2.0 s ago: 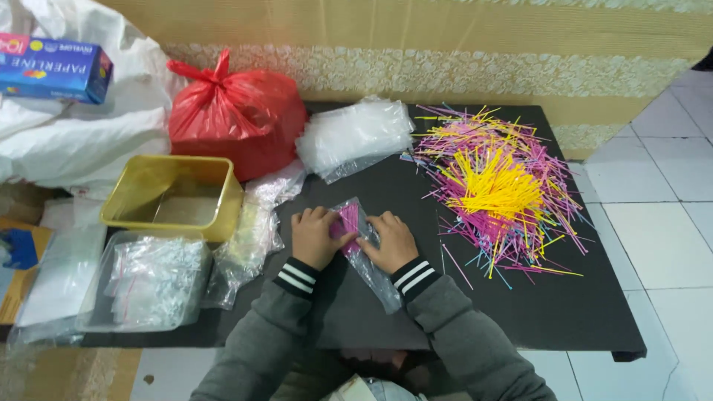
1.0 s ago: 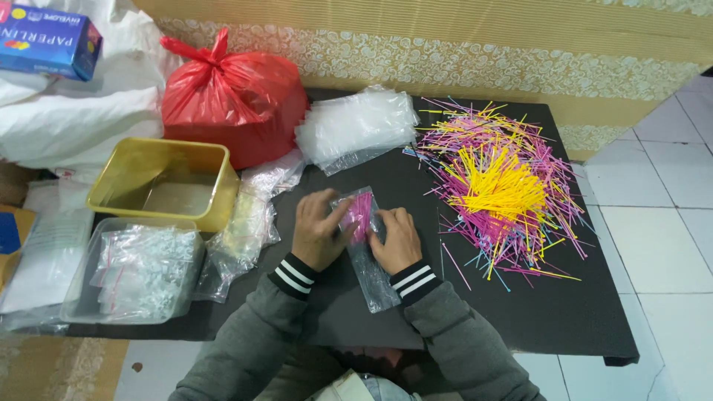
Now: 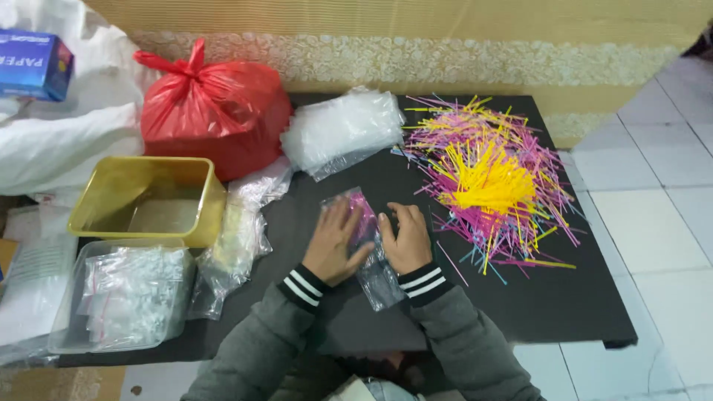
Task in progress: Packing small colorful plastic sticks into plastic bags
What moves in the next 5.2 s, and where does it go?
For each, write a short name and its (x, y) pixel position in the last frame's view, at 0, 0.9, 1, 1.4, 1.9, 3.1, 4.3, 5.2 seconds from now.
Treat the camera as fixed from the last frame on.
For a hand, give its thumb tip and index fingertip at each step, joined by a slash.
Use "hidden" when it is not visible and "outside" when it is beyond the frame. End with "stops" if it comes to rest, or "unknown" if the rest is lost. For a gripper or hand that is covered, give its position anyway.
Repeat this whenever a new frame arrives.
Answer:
clear plastic bag of pink sticks: (365, 245) (368, 254) (369, 254) (363, 246) (362, 260) (184, 191) (171, 216) (171, 216)
left hand: (376, 249)/(362, 207) (355, 259)/(327, 240) (360, 260)/(344, 250) (348, 261)/(341, 218) (355, 311)/(353, 283) (154, 199)/(128, 179) (434, 232)/(436, 209) (423, 220)/(431, 213)
right hand: (383, 214)/(388, 206) (382, 241)/(384, 216) (383, 242)/(387, 217) (384, 255)/(384, 214) (398, 285)/(390, 261) (198, 185)/(202, 163) (467, 226)/(481, 211) (487, 218)/(485, 215)

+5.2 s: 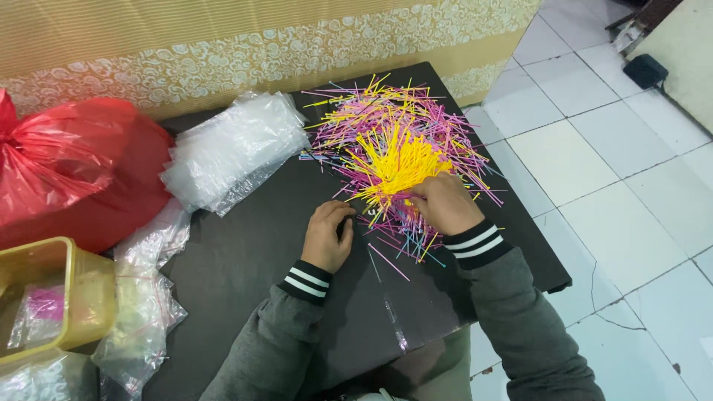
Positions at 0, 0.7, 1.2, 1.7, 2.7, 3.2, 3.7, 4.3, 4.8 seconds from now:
bundle of pink plastic sticks: (405, 195) (396, 184) (341, 202) (316, 218) (287, 240) (291, 252) stops
left hand: (349, 222)/(355, 212) (344, 214)/(345, 192) (338, 221)/(331, 226) (314, 237)/(311, 251) (292, 249)/(277, 260) (286, 264)/(278, 271) (273, 233)/(283, 215) (267, 235)/(272, 226) (262, 240)/(265, 233)
right hand: (411, 202)/(410, 198) (408, 184)/(406, 184) (338, 213)/(335, 211) (314, 195)/(303, 201) (308, 226)/(306, 220) (306, 242)/(300, 226) (301, 242)/(292, 230) (294, 254)/(288, 246) (298, 251)/(291, 237)

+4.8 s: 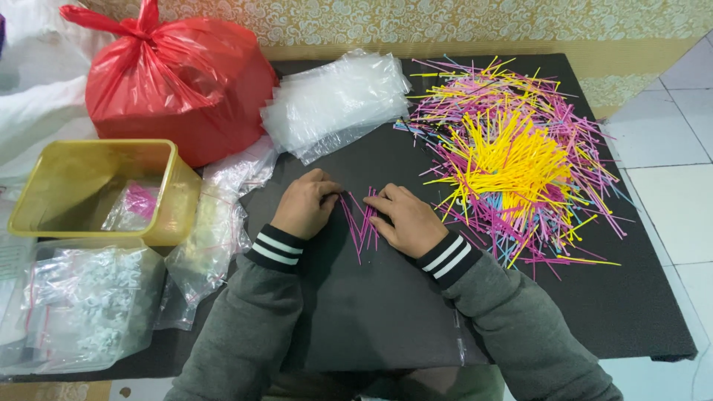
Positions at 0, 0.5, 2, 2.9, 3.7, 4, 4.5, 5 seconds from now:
bundle of pink plastic sticks: (362, 224) (364, 209) (382, 221) (387, 223) (365, 203) (356, 195) stops
small bunch of pink plastic sticks: hidden hidden hidden hidden hidden (464, 202) (478, 184) (417, 189)
left hand: (335, 199)/(339, 193) (335, 198)/(335, 196) (365, 260)/(323, 198) (372, 232)/(350, 187) (399, 217)/(397, 201) (398, 219)/(398, 205) (400, 217)/(400, 205) (389, 194)/(409, 206)
right hand: (371, 219)/(366, 203) (348, 254)/(344, 225) (363, 239)/(381, 185) (410, 211)/(416, 192) (460, 219)/(463, 219) (466, 207)/(471, 210) (479, 173)/(476, 176) (415, 183)/(419, 182)

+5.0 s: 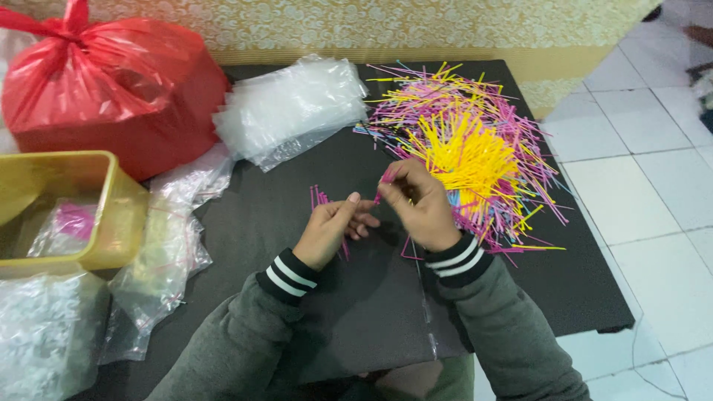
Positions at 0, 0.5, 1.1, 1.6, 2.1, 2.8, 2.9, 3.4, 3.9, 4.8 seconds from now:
bundle of pink plastic sticks: (324, 209) (324, 209) (324, 209) (341, 220) (362, 220) stops
small bunch of pink plastic sticks: (382, 189) (351, 207) (351, 201) hidden hidden hidden hidden hidden hidden hidden
pair of pink plastic sticks: hidden hidden hidden hidden hidden hidden hidden (424, 242) (395, 222) (378, 197)
left hand: (356, 195)/(375, 207) (350, 197)/(355, 198) (356, 196)/(361, 193) (315, 225)/(316, 201) (335, 230)/(343, 211) (353, 236)/(358, 224) (377, 248)/(375, 230) (404, 246)/(400, 245) (376, 224)/(376, 226) (330, 218)/(328, 222)
right hand: (381, 183)/(385, 182) (367, 210)/(349, 198) (351, 214)/(352, 215) (352, 227)/(352, 224) (432, 177)/(433, 174) (430, 247)/(433, 243) (430, 243)/(433, 241) (447, 226)/(451, 230) (410, 225)/(399, 225) (392, 201)/(388, 208)

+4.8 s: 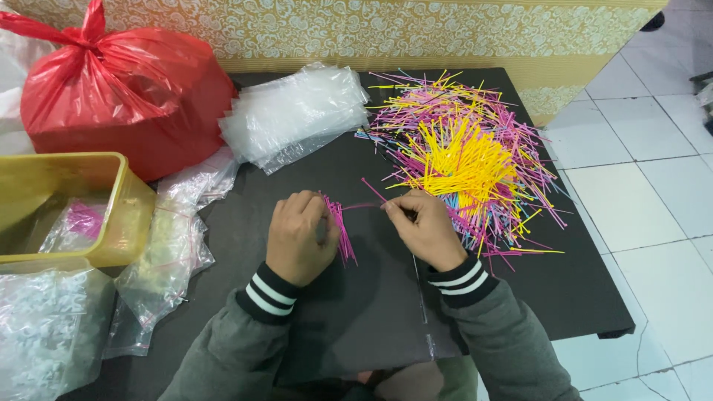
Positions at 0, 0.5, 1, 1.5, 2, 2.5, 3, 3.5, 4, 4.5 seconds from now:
few pink plastic sticks: hidden hidden hidden (449, 202) (424, 183) (371, 219) (378, 224) (348, 228) (349, 224) (352, 232)
single pink plastic stick: hidden hidden hidden hidden (286, 240) (206, 311) stops
left hand: (328, 219)/(325, 223) (330, 253)/(322, 250) (341, 255)/(327, 254) (341, 256)/(329, 256) (365, 252)/(359, 240) (369, 244)/(369, 244) (342, 234)/(351, 228) (342, 230)/(351, 226) (336, 221)/(338, 203) (346, 227)/(355, 234)
right hand: (389, 203)/(384, 210) (349, 234)/(352, 225) (446, 216)/(452, 205) (447, 202)/(447, 199) (414, 181)/(415, 190) (371, 203)/(372, 203) (414, 182)/(403, 177) (360, 225)/(348, 227) (360, 225)/(350, 224) (353, 230)/(340, 216)

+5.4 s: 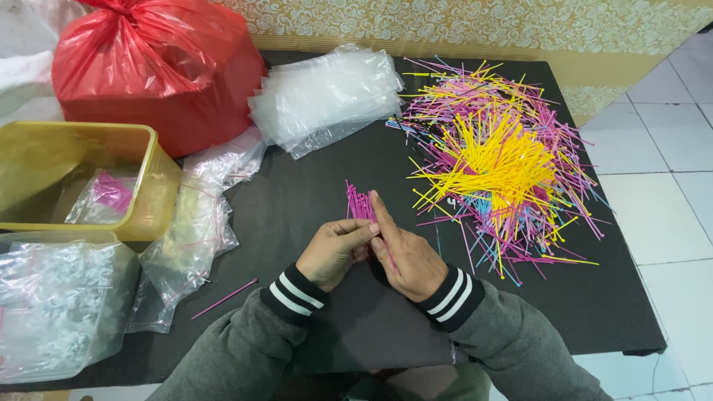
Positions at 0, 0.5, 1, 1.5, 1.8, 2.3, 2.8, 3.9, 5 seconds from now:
bundle of pink plastic sticks: (360, 209) (360, 209) (360, 209) (360, 209) (360, 209) (360, 209) (360, 209) (373, 231) (372, 235)
few pink plastic sticks: (384, 245) (380, 239) (380, 236) (378, 230) (383, 226) hidden hidden hidden hidden
single pink plastic stick: (225, 299) (225, 299) (225, 299) (225, 299) (225, 299) (225, 299) (267, 270) hidden hidden
left hand: (378, 228)/(383, 227) (381, 234)/(383, 240) (381, 233)/(384, 238) (379, 222)/(385, 221) (374, 223)/(377, 209) (237, 306)/(232, 282) (309, 319)/(283, 291) (393, 210)/(390, 162) (394, 219)/(408, 185)
right hand: (377, 241)/(373, 197) (377, 284)/(386, 183) (378, 254)/(374, 201) (375, 238)/(373, 242) (380, 229)/(381, 241) (378, 232)/(376, 222) (383, 237)/(380, 230) (451, 225)/(459, 210) (465, 220)/(457, 212)

